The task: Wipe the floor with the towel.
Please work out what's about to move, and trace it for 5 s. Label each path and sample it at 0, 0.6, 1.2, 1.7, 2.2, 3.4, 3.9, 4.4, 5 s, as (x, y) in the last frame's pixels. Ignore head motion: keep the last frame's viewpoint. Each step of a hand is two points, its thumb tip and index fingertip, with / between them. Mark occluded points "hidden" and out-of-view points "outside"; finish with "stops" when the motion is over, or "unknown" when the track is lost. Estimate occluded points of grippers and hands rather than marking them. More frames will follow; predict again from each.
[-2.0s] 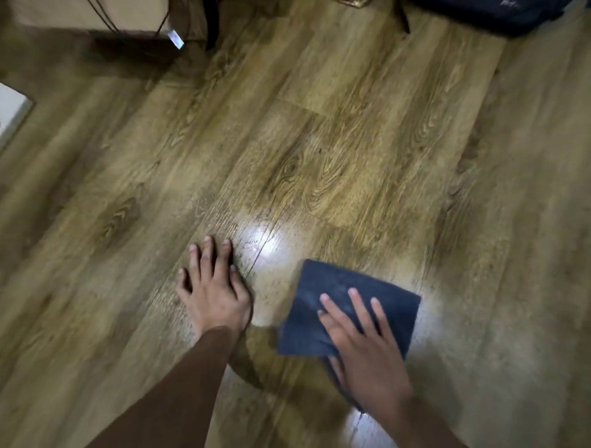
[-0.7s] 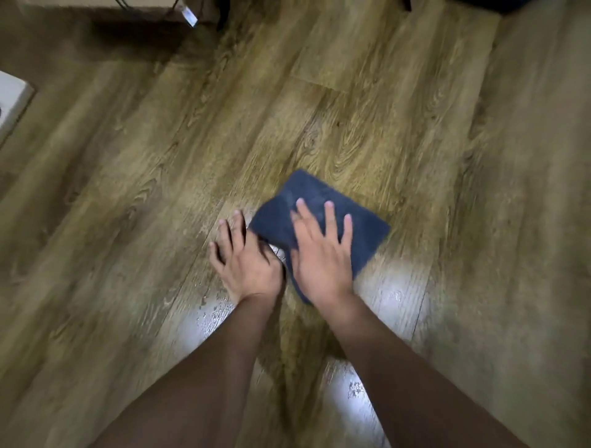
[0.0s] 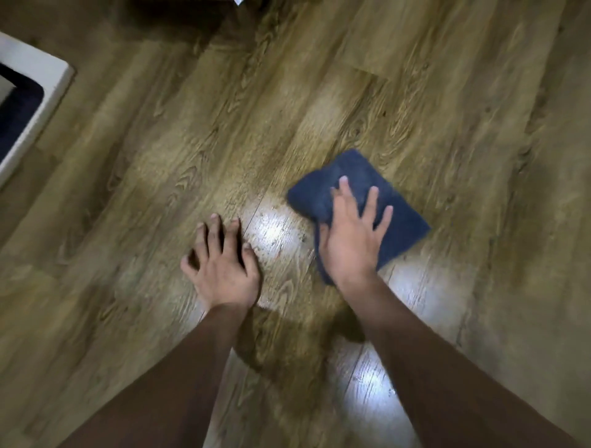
dark blue folded towel: (358, 212) (393, 229) (366, 290) (284, 225) (369, 236) (219, 270) (278, 214) (268, 280) (230, 296)
left hand: (244, 246)/(232, 222) (240, 247)/(234, 222) (232, 256)/(226, 229) (208, 269)/(201, 235) (202, 271)/(189, 243) (145, 306)/(135, 280) (144, 305)/(136, 281) (138, 307)/(135, 290) (146, 308)/(136, 292)
right hand: (322, 220)/(336, 186) (362, 233)/(373, 208) (345, 308)/(346, 275) (252, 243)/(262, 206) (343, 246)/(355, 216) (199, 298)/(195, 260) (246, 224)/(259, 195) (258, 311)/(244, 274) (214, 326)/(207, 293)

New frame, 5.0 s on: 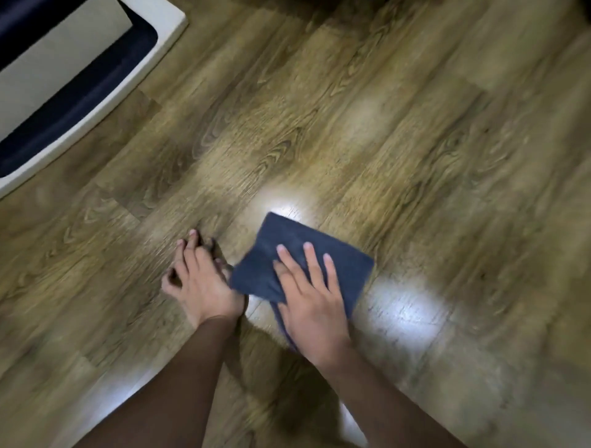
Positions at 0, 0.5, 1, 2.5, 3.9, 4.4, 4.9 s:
dark blue folded towel: (303, 273) (438, 258) (414, 251) (367, 302) (365, 411) (441, 433) outside
left hand: (221, 266)/(211, 249) (244, 258)/(228, 239) (178, 285)/(142, 273) (286, 293)/(229, 254) (310, 321)/(259, 280) (303, 331)/(281, 292) (370, 405)/(363, 370)
right hand: (284, 299)/(281, 265) (405, 265)/(419, 239) (378, 247)/(401, 222) (364, 331)/(344, 301) outside/(344, 412) outside/(419, 417) outside

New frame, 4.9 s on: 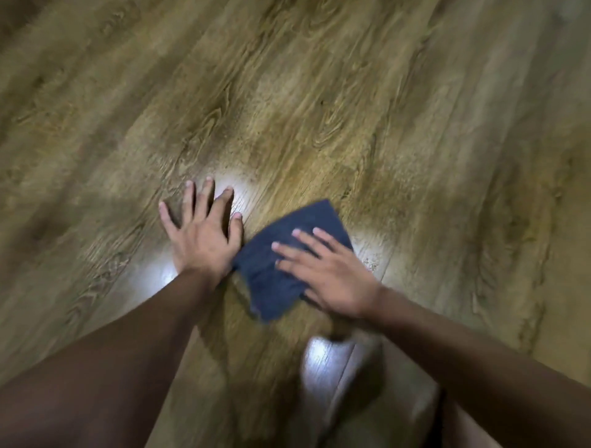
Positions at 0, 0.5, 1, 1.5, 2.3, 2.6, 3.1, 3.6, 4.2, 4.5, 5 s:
dark blue folded towel: (294, 257) (364, 199) (366, 261) (396, 269) (429, 177) (377, 254) (413, 131) (424, 210) (384, 242) (433, 240) (450, 243)
left hand: (234, 216)/(227, 193) (234, 213)/(225, 190) (234, 216)/(223, 196) (321, 232)/(317, 213) (314, 231)/(313, 200) (312, 231)/(311, 199) (314, 236)/(311, 206) (369, 149)/(345, 104) (373, 149)/(347, 108) (375, 148)/(348, 110) (397, 167)/(405, 141)
right hand: (305, 286)/(282, 259) (346, 226)/(351, 193) (349, 289)/(352, 252) (376, 302)/(378, 265) (404, 190)/(424, 162) (365, 287)/(361, 250) (389, 143)/(400, 117) (409, 235)/(409, 203) (362, 276)/(362, 240) (427, 264)/(423, 237) (421, 266)/(432, 239)

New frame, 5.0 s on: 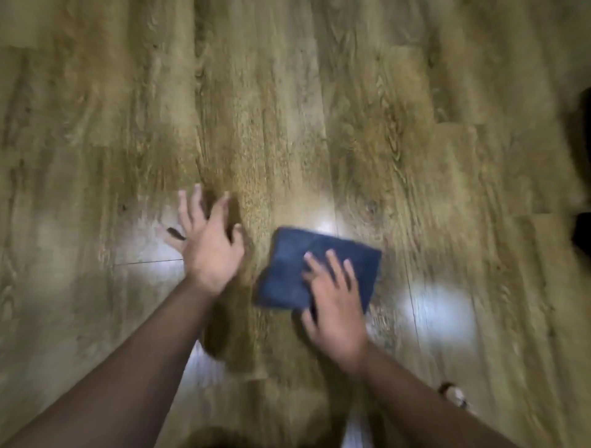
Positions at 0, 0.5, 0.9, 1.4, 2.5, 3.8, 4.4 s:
dark blue folded towel: (319, 272) (436, 234) (381, 295) (473, 272) (539, 209) (426, 246) (443, 194)
left hand: (234, 229)/(228, 198) (332, 241)/(331, 223) (345, 231)/(352, 217) (386, 249)/(382, 215) (397, 221)/(399, 212) (404, 196)/(404, 182) (323, 204)/(307, 175)
right hand: (303, 312)/(302, 278) (425, 253)/(434, 230) (361, 327)/(367, 294) (462, 291)/(465, 266) (521, 208)/(540, 199) (401, 263)/(404, 234) (427, 201)/(437, 177)

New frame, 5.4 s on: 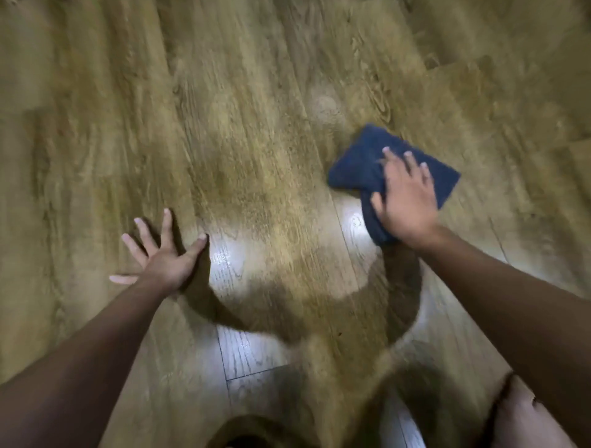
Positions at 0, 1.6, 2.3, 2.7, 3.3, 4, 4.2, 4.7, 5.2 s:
dark blue folded towel: (392, 179) (168, 365) (316, 229) (290, 280) (288, 379) outside (259, 439) (258, 447) (138, 395)
left hand: (209, 233)/(171, 210) (135, 271)/(101, 270) (212, 320)/(128, 295) (213, 320)/(137, 297) outside/(125, 439) outside/(143, 431) outside/(140, 433) outside outside
right hand: (378, 194)/(383, 163) (154, 401)/(145, 383) (304, 252)/(305, 220) (272, 310)/(272, 275) (286, 405)/(265, 368) outside outside/(234, 440) outside (133, 422)/(109, 396)

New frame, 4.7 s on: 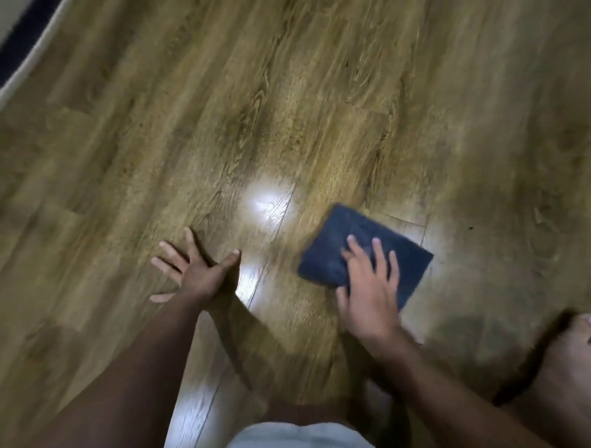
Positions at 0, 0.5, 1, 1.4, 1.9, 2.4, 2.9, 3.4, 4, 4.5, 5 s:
dark blue folded towel: (366, 258) (297, 172) (291, 298) (283, 149) (292, 264) (275, 211) (258, 172) (245, 88) (270, 111) (277, 66) (466, 88)
left hand: (243, 251)/(192, 229) (241, 250)/(191, 225) (222, 239)/(191, 226) (215, 239)/(189, 224) (208, 232)/(198, 223) (201, 201)/(201, 188) (203, 203)/(198, 187) (205, 202)/(201, 191) (203, 100)/(201, 93) (203, 101)/(195, 92) (336, 50)/(340, 37)
right hand: (339, 289)/(343, 251) (282, 187)/(276, 160) (297, 329)/(281, 314) (273, 158)/(266, 130) (308, 305)/(278, 281) (285, 237)/(259, 218) (261, 196)/(240, 174) (239, 107)/(230, 89) (269, 135)/(258, 116) (271, 93)/(267, 69) (442, 97)/(470, 76)

